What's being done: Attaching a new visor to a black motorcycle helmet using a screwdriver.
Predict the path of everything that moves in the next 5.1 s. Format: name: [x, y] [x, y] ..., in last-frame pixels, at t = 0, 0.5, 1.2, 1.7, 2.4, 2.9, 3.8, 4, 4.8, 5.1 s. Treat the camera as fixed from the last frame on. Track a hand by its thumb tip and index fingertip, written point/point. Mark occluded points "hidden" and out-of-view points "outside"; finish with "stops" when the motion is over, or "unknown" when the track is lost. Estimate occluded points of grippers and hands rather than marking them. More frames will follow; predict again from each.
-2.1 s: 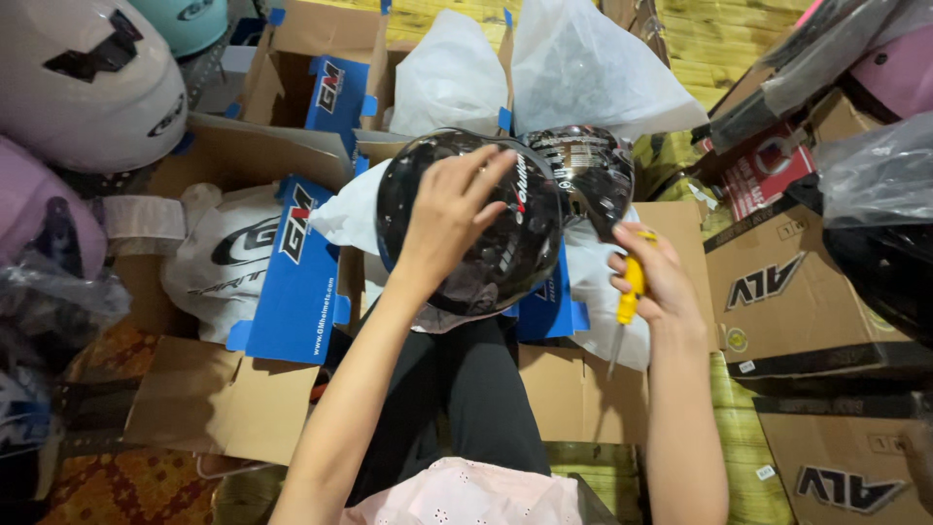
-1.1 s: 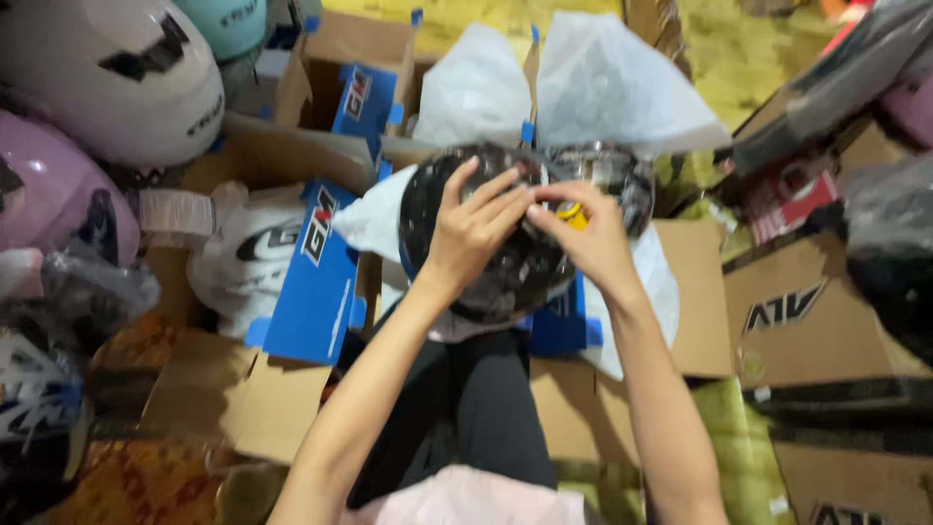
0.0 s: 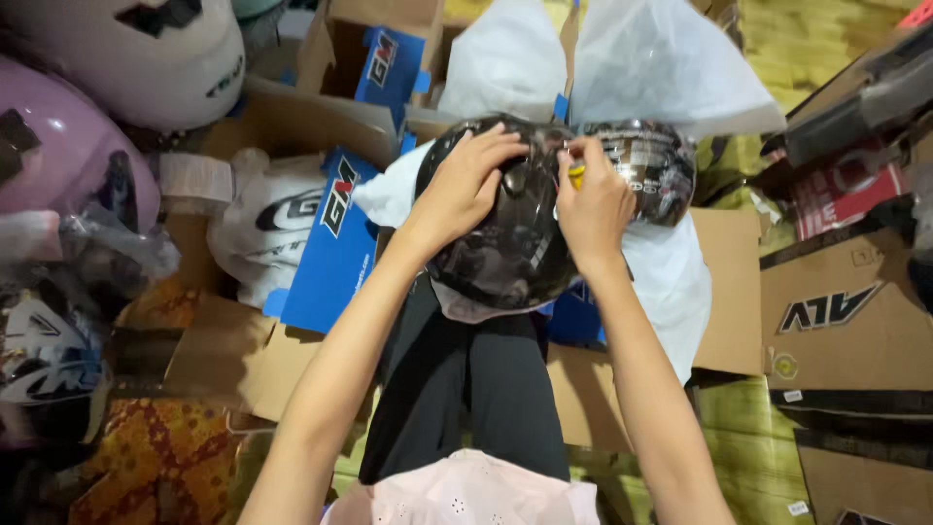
black motorcycle helmet: [500, 213] [500, 215] [504, 211] [504, 210] [512, 208] [518, 210] stops
yellow screwdriver: [577, 176] [582, 180] [592, 183] [595, 187] [595, 185] [603, 202] [602, 200] [599, 199] [635, 144] [623, 97]
left hand: [498, 179]/[530, 159] [530, 192]/[539, 157] [540, 182]/[534, 136] [540, 194]/[536, 146] [539, 184]/[540, 147] [540, 187]/[539, 152] [546, 175]/[543, 152] [540, 182]/[543, 134] [534, 188]/[545, 145] [534, 190]/[545, 147]
right hand: [565, 165]/[572, 159] [570, 167]/[576, 163] [578, 167]/[582, 162] [581, 169]/[585, 165] [580, 169]/[581, 166] [546, 155]/[547, 149] [544, 163]/[550, 150] [537, 162]/[540, 149] [651, 57]/[649, 79] [728, 2]/[705, 24]

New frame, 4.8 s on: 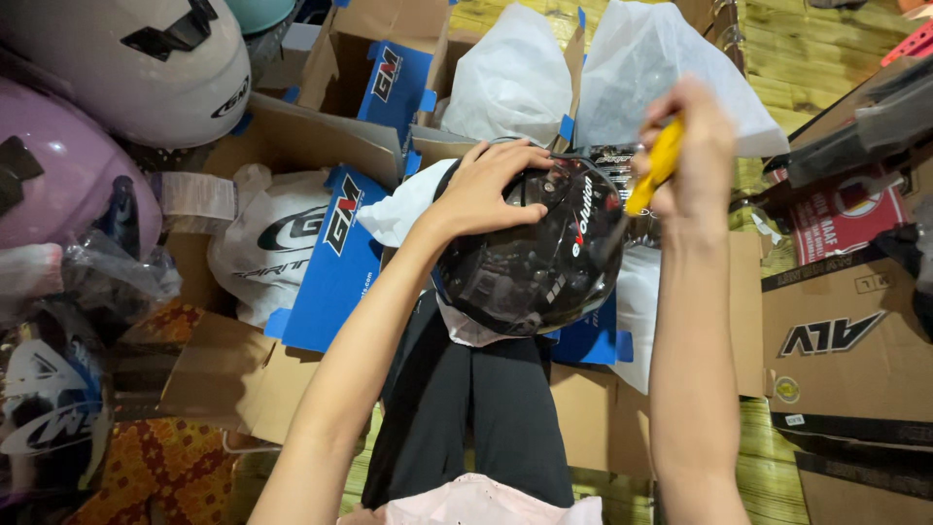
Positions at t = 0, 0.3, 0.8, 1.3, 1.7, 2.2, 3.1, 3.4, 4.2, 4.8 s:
yellow screwdriver: [649, 182] [638, 137] [629, 134] [610, 110] [613, 110] [615, 110] [632, 113] [632, 112] [629, 116] [627, 122]
left hand: [543, 220]/[555, 176] [544, 222]/[555, 177] [548, 221]/[554, 176] [545, 223]/[559, 176] [538, 196]/[560, 173] [543, 215]/[557, 173] [554, 212]/[570, 171] [551, 207]/[569, 176] [557, 230]/[572, 180] [562, 237]/[572, 177]
right hand: [667, 98]/[664, 119] [748, 51]/[723, 69] [729, 47]/[699, 81] [669, 64]/[628, 56] [657, 60]/[636, 46] [663, 62]/[641, 52] [695, 59]/[668, 47] [695, 61]/[671, 44] [689, 65]/[668, 52] [646, 71]/[691, 62]

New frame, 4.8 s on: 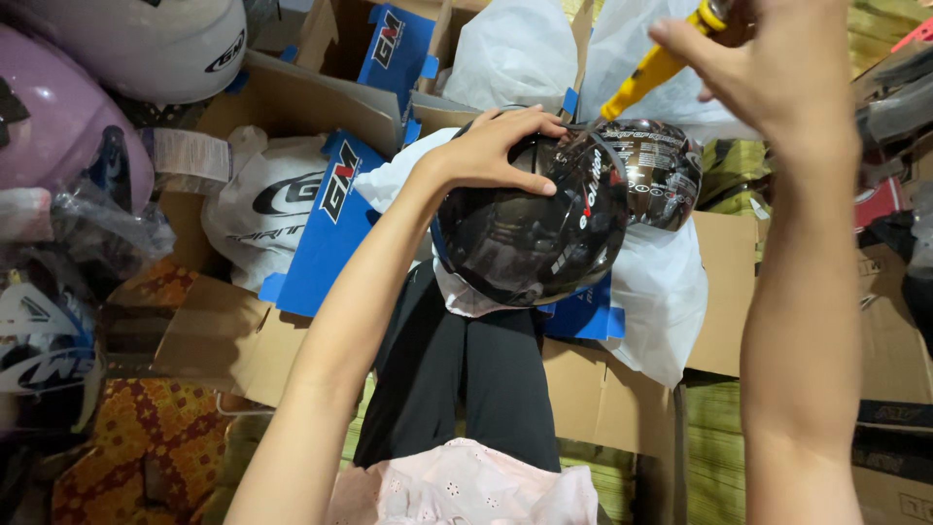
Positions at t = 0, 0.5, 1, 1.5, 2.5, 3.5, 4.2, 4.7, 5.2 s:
right hand: [656, 31]/[703, 22] [681, 15]/[653, 6] [702, 21]/outside outside/[668, 16] [627, 26]/[663, 24] [669, 39]/[647, 2] [622, 24]/[671, 29] [633, 39]/[660, 5] [644, 35]/outside

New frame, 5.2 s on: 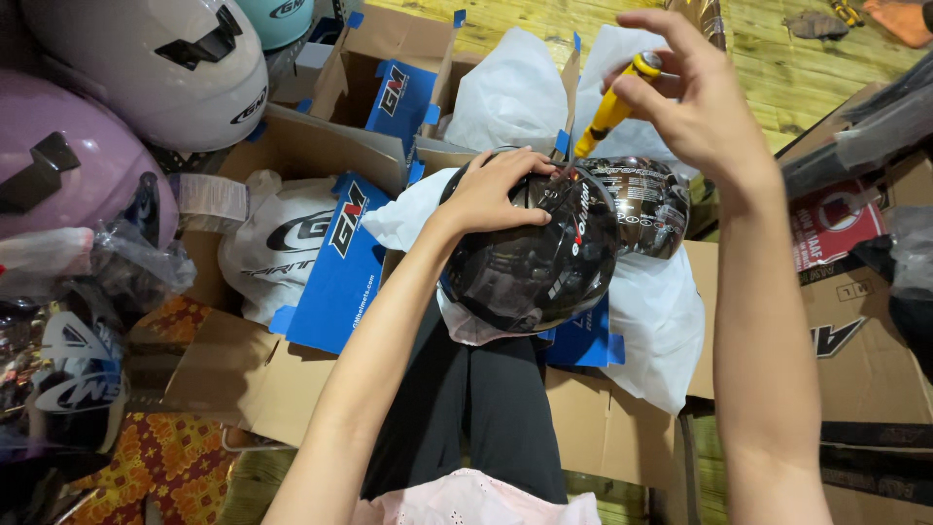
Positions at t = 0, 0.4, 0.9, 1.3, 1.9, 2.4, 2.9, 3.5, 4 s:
yellow screwdriver: [602, 120] [607, 120] [602, 126] [602, 134] [602, 118] [596, 128] [585, 130] [576, 135] hidden
right hand: [615, 90]/[619, 35] [646, 95]/[619, 49] [602, 87]/[623, 77] [622, 66]/[669, 84] [596, 93]/[621, 81] [616, 106]/[610, 89] [609, 62]/[641, 73] [602, 79]/[615, 79] unknown

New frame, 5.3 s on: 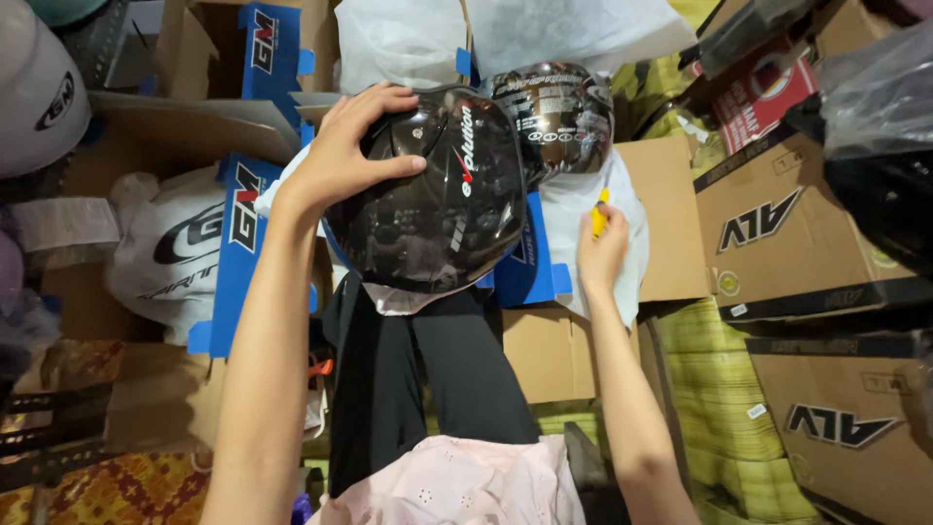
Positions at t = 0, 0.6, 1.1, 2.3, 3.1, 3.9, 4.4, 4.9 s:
black motorcycle helmet: [424, 191] [393, 178] [382, 183] [379, 317] [305, 347] stops
white cloth helmet bag with GM logo: [284, 190] [284, 190] [284, 190] [311, 101] [254, 137] [298, 128] [250, 147] [237, 133]
left hand: [423, 172]/[421, 111] [420, 124]/[427, 108] [264, 161]/[265, 122] [222, 138]/[256, 111] [317, 201]/[305, 135] [259, 213]/[267, 179] [294, 242]/[272, 148] [317, 222]/[291, 136]
right hand: [592, 219]/[602, 210] [561, 156]/[578, 127] [350, 90]/[405, 100] [476, 183]/[446, 201] [381, 149]/[350, 72] [480, 137]/[450, 116] [332, 125]/[306, 128] [685, 1]/outside

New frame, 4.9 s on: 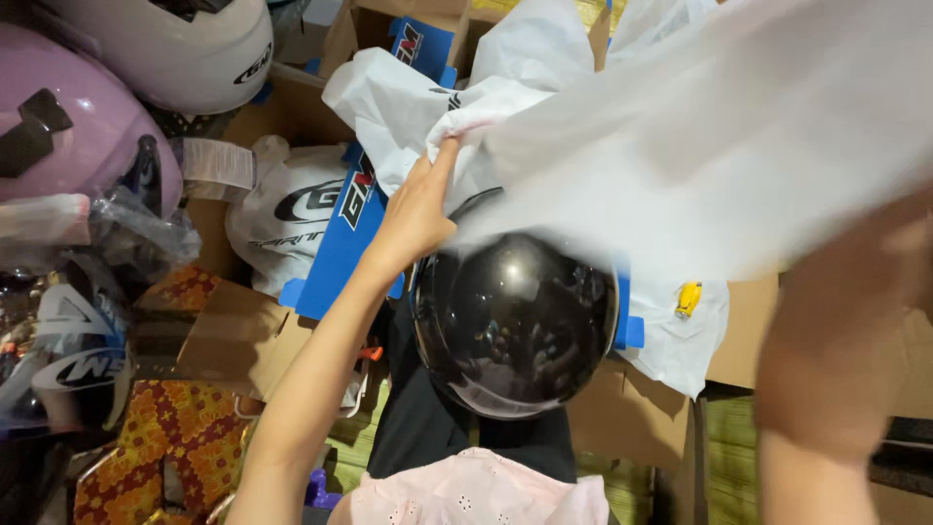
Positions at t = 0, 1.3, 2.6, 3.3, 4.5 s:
white cloth helmet bag with GM logo: [423, 124] [440, 142] [479, 158] stops
white foam wrapping sheet: [714, 153] [584, 207] [547, 302] [484, 319] [516, 310]
left hand: [461, 216]/[464, 137] [434, 225]/[414, 191] [407, 259]/[387, 170] [357, 147]/[363, 111] [548, 314]/[560, 244]
right hand: [878, 107]/[905, 96] [541, 277]/[504, 257] [489, 389]/[550, 260] [505, 390]/[558, 296] [518, 393]/[539, 346]

